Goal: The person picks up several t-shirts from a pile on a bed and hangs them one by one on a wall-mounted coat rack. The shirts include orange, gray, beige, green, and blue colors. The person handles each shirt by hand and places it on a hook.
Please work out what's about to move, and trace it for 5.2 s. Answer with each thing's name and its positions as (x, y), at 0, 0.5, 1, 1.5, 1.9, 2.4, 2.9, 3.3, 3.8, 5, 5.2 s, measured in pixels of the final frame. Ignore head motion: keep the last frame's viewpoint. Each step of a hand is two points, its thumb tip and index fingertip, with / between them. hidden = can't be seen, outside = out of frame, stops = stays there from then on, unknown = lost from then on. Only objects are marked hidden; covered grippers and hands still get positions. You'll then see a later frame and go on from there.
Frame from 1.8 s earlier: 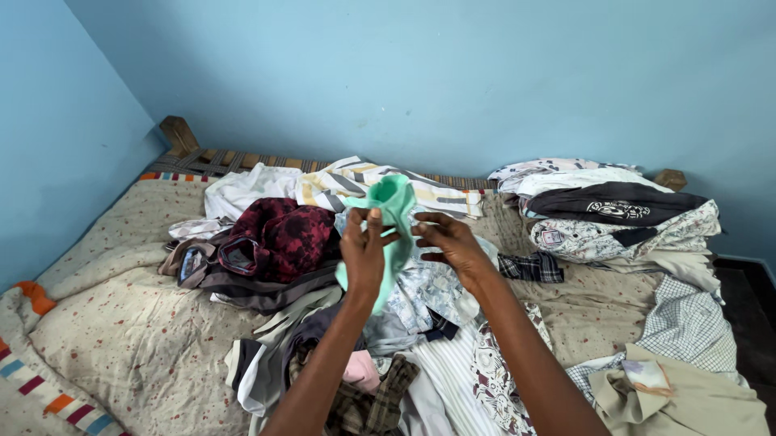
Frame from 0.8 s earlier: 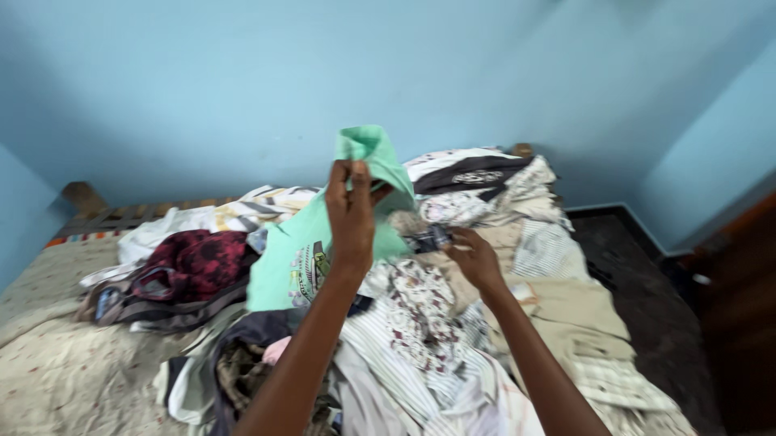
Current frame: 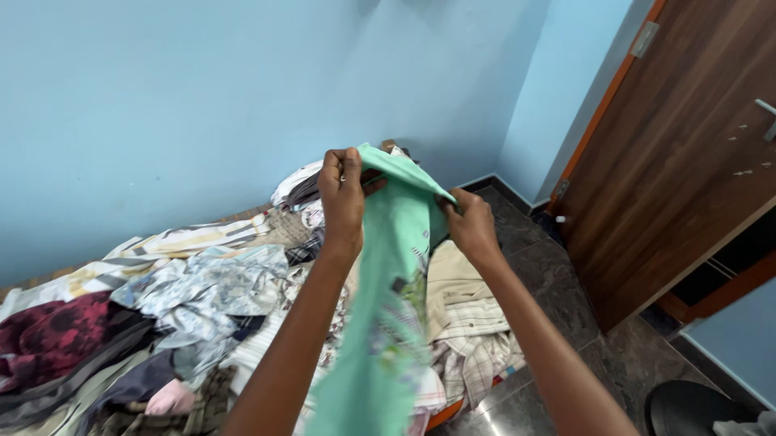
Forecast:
mint green t-shirt: (390, 285) (539, 228) (636, 186) (683, 166) (646, 149) (630, 117) (595, 81) (574, 49) (573, 36) outside outside
left hand: (353, 149)/(362, 160) (542, 177)/(524, 165) (570, 160)/(576, 160) (662, 151)/(655, 137) (618, 123)/(613, 123) (636, 65)/(629, 65) (600, 19)/(590, 19) (564, 25)/(559, 20) (545, 14)/(536, 16) outside outside
right hand: (446, 203)/(445, 198) (545, 146)/(535, 140) (686, 130)/(669, 126) (703, 111)/(684, 102) (680, 99)/(666, 95) (657, 42)/(651, 38) (594, 47)/(600, 44) (577, 9)/(573, 10) outside/(565, 3) outside outside

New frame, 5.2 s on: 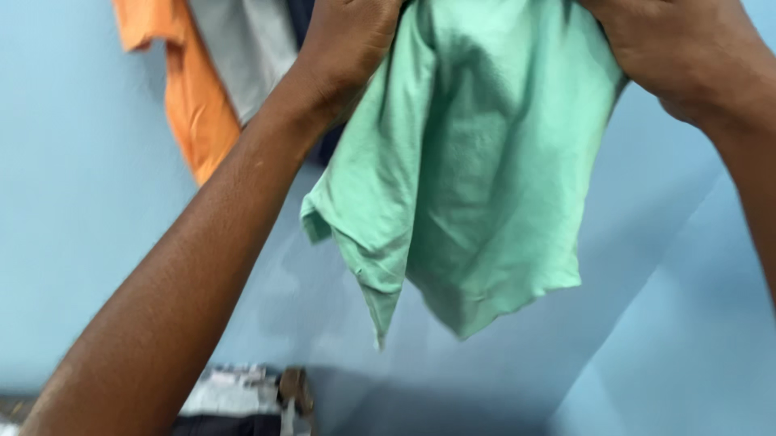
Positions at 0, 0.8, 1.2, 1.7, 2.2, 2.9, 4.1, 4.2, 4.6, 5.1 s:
mint green t-shirt: (461, 163) (493, 18) outside outside outside outside outside outside outside outside
left hand: outside/(412, 5) outside outside outside outside outside outside outside outside (460, 35)/(481, 4)
right hand: outside/(567, 3) outside outside outside outside outside outside outside outside (542, 9)/(529, 20)

